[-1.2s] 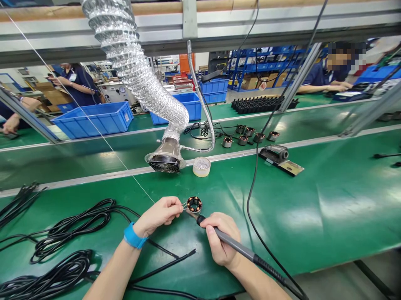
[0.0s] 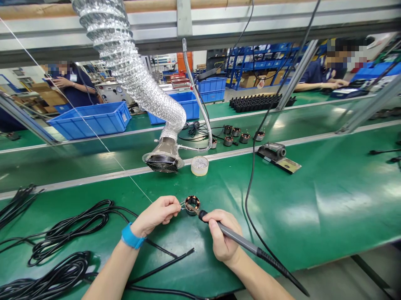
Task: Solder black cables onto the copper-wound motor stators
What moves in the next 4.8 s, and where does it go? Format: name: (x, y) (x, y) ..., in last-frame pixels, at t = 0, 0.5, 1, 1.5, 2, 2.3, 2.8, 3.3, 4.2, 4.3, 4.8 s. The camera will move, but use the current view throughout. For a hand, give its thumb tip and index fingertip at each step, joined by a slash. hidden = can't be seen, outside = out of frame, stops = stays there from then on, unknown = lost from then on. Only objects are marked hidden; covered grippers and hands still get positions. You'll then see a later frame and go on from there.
soldering iron: (233, 236) (235, 235) (269, 211) (307, 163) (304, 164) (302, 166) (301, 168) (302, 166) (303, 169) (304, 169) (304, 165)
bunch of copper-wound stators: (239, 137) (239, 137) (239, 137) (239, 137) (239, 137) (236, 137) (250, 138) (242, 140) (232, 145) (234, 144) (264, 171)
coiled black cable: (75, 228) (84, 227) (189, 209) stops
thin silver solder wire: (100, 139) (103, 140) (117, 143) (149, 160) stops
left hand: (185, 207)/(178, 211) (185, 206)/(178, 212) (174, 190)/(174, 192) (233, 156)/(223, 146) (212, 144)/(204, 142) (231, 144)/(220, 139) (244, 145)/(243, 136) (242, 149)/(241, 142) (234, 152)/(235, 147) (236, 151)/(237, 145) (276, 183)/(276, 170)
right hand: (214, 219)/(205, 221) (215, 218)/(206, 220) (256, 194)/(251, 189) (303, 154)/(302, 148) (300, 157)/(299, 150) (298, 157)/(296, 151) (298, 159)/(295, 151) (299, 160)/(295, 153) (300, 160)/(295, 153) (300, 159)/(295, 152) (297, 157)/(296, 152)

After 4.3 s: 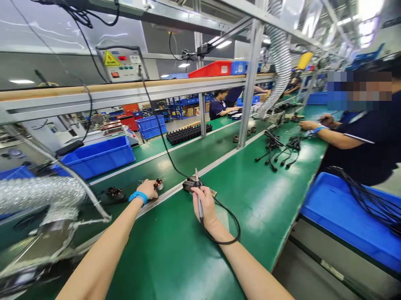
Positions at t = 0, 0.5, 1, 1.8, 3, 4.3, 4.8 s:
soldering iron: (200, 203) (201, 197) (181, 236) outside outside outside outside
bunch of copper-wound stators: (154, 187) (174, 215) (170, 217) stops
left hand: (155, 195)/(158, 186) (179, 231)/(179, 214) outside outside outside outside outside
right hand: (196, 194)/(191, 188) (194, 191)/(194, 185) (173, 223)/(171, 216) outside outside outside outside

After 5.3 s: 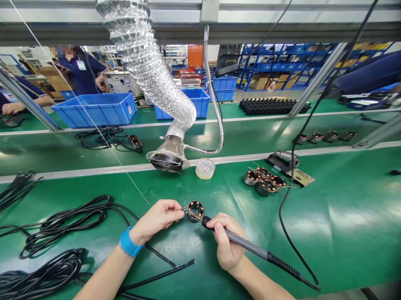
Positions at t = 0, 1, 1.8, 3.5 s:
soldering iron: (238, 240) (241, 239) (243, 238) (379, 193)
left hand: (186, 213)/(181, 218) (187, 213)/(181, 217) (187, 207)/(182, 213) (242, 193)/(230, 186)
right hand: (217, 223)/(208, 228) (220, 221)/(211, 222) (221, 220)/(212, 221) (382, 186)/(392, 175)

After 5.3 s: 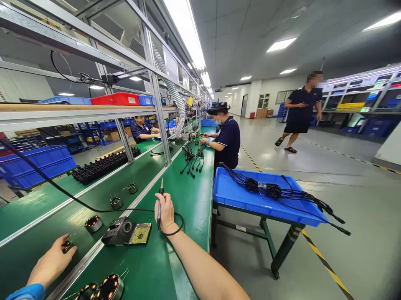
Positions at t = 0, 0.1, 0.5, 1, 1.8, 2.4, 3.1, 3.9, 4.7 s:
bunch of copper-wound stators: (105, 213) (105, 213) (95, 223) hidden hidden (89, 222) (87, 229) (55, 247) (37, 264)

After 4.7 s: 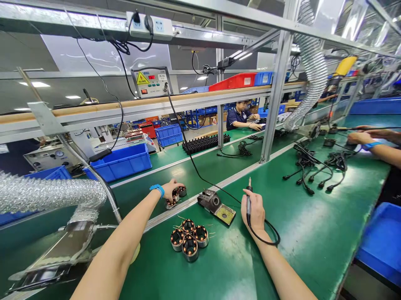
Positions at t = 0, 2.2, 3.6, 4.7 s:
soldering iron: (249, 203) (247, 209) (244, 208) outside
bunch of copper-wound stators: (175, 195) (165, 195) (150, 282) (134, 273)
left hand: (170, 203)/(183, 186) (170, 199)/(168, 190) outside/(144, 252) outside
right hand: (245, 196)/(244, 191) (246, 199)/(243, 193) (239, 203)/(238, 196) outside/(142, 290)

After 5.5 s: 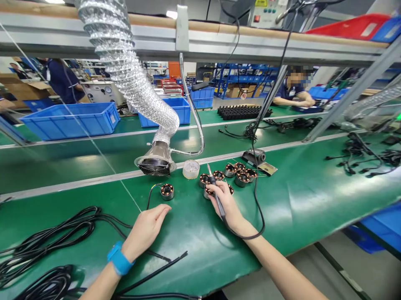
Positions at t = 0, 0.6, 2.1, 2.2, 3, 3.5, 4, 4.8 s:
soldering iron: (217, 197) (211, 220) (195, 215) (195, 215) (194, 214) (194, 213) (194, 212) (191, 211)
copper-wound motor stator: (211, 192) (192, 214) (181, 213) (181, 213) (180, 212) (180, 211) (179, 211) (175, 210)
thin silver solder wire: (94, 143) (97, 141) (113, 137) (102, 137) (99, 141) (99, 143) (112, 149) (84, 143)
left hand: (167, 210)/(173, 210) (179, 211)/(183, 207) (173, 206)/(170, 217) (173, 211)/(170, 220) (174, 208)/(173, 219) (174, 204)/(173, 216) (168, 210)/(168, 217) (168, 213)/(172, 211)
right hand: (213, 194)/(207, 187) (202, 218)/(196, 209) (186, 223)/(180, 206) (185, 222)/(180, 206) (183, 221)/(179, 206) (183, 219)/(179, 205) (183, 218)/(179, 204) (179, 215)/(175, 202)

